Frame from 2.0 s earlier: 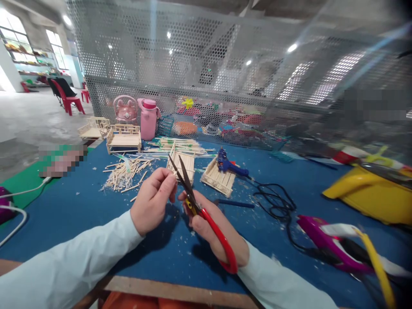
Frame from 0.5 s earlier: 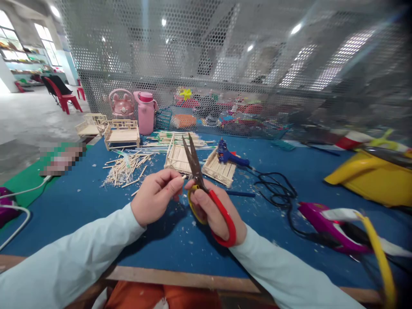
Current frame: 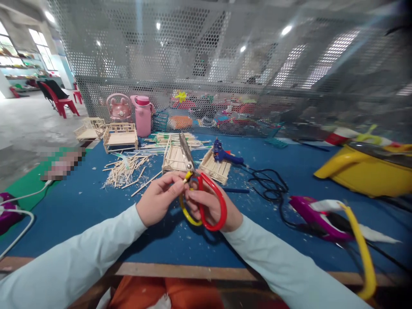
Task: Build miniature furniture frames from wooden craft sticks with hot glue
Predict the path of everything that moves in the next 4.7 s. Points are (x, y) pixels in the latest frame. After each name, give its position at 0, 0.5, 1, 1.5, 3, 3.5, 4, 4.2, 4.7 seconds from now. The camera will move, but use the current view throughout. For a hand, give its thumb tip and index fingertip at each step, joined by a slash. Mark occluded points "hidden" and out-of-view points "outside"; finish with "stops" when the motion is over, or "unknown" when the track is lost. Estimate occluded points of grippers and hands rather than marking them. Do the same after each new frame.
red and yellow handled scissors: (195, 180) (206, 174) (207, 179) (213, 175) (192, 205) (220, 173) (191, 193) (189, 193) (196, 185)
short wooden stick piece: (185, 181) (187, 185) (180, 178) (188, 188) (180, 175) (179, 178) (181, 186) (181, 188) (183, 195)
left hand: (188, 182)/(185, 192) (192, 188)/(189, 187) (186, 177)/(181, 189) (193, 185)/(189, 199) (177, 175)/(180, 182) (177, 179)/(179, 184) (173, 192)/(172, 195) (171, 193)/(170, 197) (181, 191)/(182, 195)
right hand: (187, 189)/(189, 178) (188, 180)/(193, 172) (189, 185)/(194, 171) (188, 185)/(200, 169) (182, 206)/(181, 206) (198, 179)/(203, 170) (192, 195)/(188, 185) (189, 196)/(183, 188) (189, 194)/(187, 183)

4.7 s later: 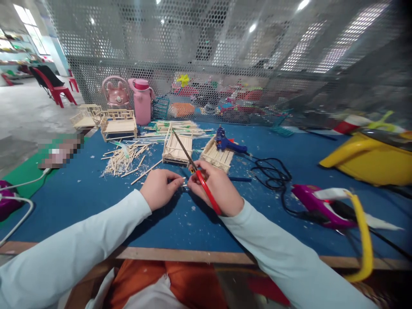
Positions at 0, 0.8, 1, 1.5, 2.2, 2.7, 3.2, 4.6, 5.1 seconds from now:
red and yellow handled scissors: (198, 173) (212, 167) (215, 164) (215, 164) (217, 165) (206, 174) (200, 176) (200, 180) (200, 182)
short wooden stick piece: (184, 183) (187, 178) (189, 175) (190, 179) (192, 181) (189, 186) (180, 162) (182, 163) (183, 164)
left hand: (182, 179)/(183, 183) (192, 177)/(187, 187) (190, 176)/(186, 187) (190, 179)/(189, 188) (193, 184)/(192, 191) (190, 188)/(185, 200) (181, 160)/(182, 169) (180, 165)/(181, 176) (177, 169)/(182, 176)
right hand: (190, 182)/(188, 171) (198, 175)/(199, 162) (194, 173)/(200, 161) (193, 176)/(199, 160) (195, 179)/(199, 162) (190, 184)/(191, 169) (196, 192)/(184, 171) (183, 198)/(184, 171) (184, 211)/(185, 169)

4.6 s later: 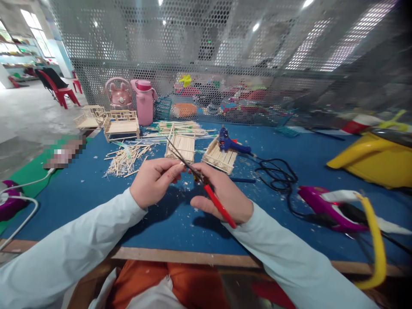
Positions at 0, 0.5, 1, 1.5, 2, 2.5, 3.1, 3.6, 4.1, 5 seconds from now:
red and yellow handled scissors: (203, 181) (203, 183) (203, 183) (206, 180) (223, 165) (284, 225) (271, 193) stops
short wooden stick piece: (185, 164) (185, 165) (186, 166) (187, 167) (187, 168) (191, 178) (196, 188) (189, 184) (189, 180) (180, 165)
left hand: (183, 166)/(184, 177) (180, 169)/(185, 177) (181, 171)/(185, 177) (184, 168)/(183, 179) (186, 168)/(187, 174) (191, 180)/(190, 190) (195, 189)/(193, 201) (192, 186)/(189, 194) (189, 182)/(190, 188) (181, 170)/(181, 175)
right hand: (186, 199)/(186, 172) (187, 212)/(188, 169) (190, 216)/(187, 170) (197, 195)/(190, 175) (223, 163)/(211, 158) (287, 228)/(284, 218) (218, 185)/(210, 180) (189, 182)/(189, 187) (190, 177)/(187, 179) outside

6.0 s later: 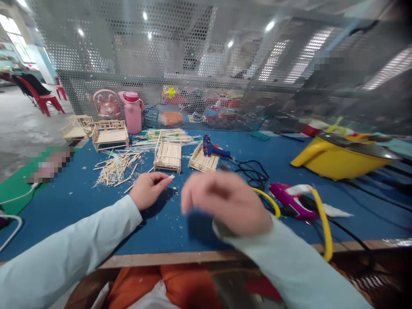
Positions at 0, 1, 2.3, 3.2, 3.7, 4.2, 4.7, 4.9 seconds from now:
partly built stick furniture frame: (168, 155) (168, 155) (169, 161) (167, 167) stops
short wooden stick piece: (173, 176) (184, 168) (181, 176) (171, 187) (170, 186) (174, 188) (174, 184) (176, 181)
left hand: (172, 179)/(172, 184) (199, 236)/(191, 199) (160, 171)/(161, 170) (169, 190)/(172, 190) (169, 187)/(169, 192) (173, 188)/(175, 191) (170, 187)/(168, 189) (162, 188)/(155, 169)
right hand: (193, 211)/(181, 212) (188, 166)/(187, 170) (183, 173)/(182, 176) (174, 185)/(172, 186) (182, 196)/(184, 198) (177, 187)/(174, 187) (178, 181)/(176, 182) (179, 179)/(176, 180)

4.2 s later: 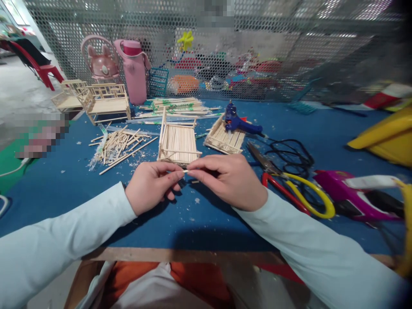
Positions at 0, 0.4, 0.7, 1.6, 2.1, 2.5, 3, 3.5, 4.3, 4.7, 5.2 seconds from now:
short wooden stick piece: (185, 172) (187, 167) (189, 163) (185, 160) (188, 161) (191, 161) (189, 159) (188, 158) (186, 159) (184, 163) (187, 170)
left hand: (184, 171)/(186, 174) (180, 170)/(177, 172) (171, 171)/(161, 146) unknown
right hand: (191, 171)/(185, 170) (193, 163)/(189, 164) (193, 160)/(188, 161) (188, 160)/(182, 161) (195, 183)/(193, 183) (194, 161)/(190, 160) (191, 160)/(188, 157) (190, 161)/(187, 158) (189, 160)/(186, 160) (189, 165)/(187, 166) (188, 172)/(186, 174)

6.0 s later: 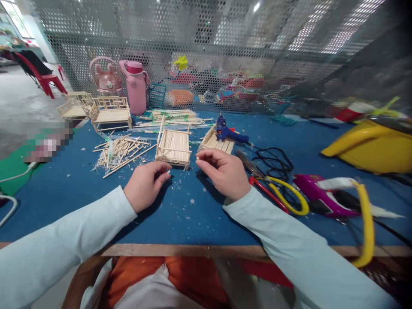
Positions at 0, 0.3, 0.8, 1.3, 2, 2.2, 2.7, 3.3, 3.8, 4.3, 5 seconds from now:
partly built stick furniture frame: (174, 146) (174, 146) (174, 146) (172, 144) (166, 139) (165, 140) (160, 141) (161, 144) (162, 143) (164, 144) (171, 146)
short wooden stick piece: (197, 158) (184, 168) hidden hidden (203, 139) (193, 145) (183, 148) (177, 153) (179, 153) hidden hidden
left hand: (169, 174)/(171, 173) (172, 168)/(177, 174) (178, 180)/(179, 175) (181, 163)/(183, 165) (175, 151)/(169, 154) (176, 152)/(169, 151) (177, 152)/(171, 150) (182, 159)/(177, 154) (180, 159)/(173, 153) (180, 158)/(179, 160) (180, 163)/(175, 168)
right hand: (197, 161)/(196, 158) (186, 170)/(191, 158) (197, 159)/(191, 151) (191, 145)/(187, 146) (199, 141)/(199, 138) (194, 146)/(190, 136) (187, 150)/(180, 151) (183, 155)/(174, 155) (183, 155)/(180, 141) (183, 146)/(187, 133) (187, 144)/(186, 143)

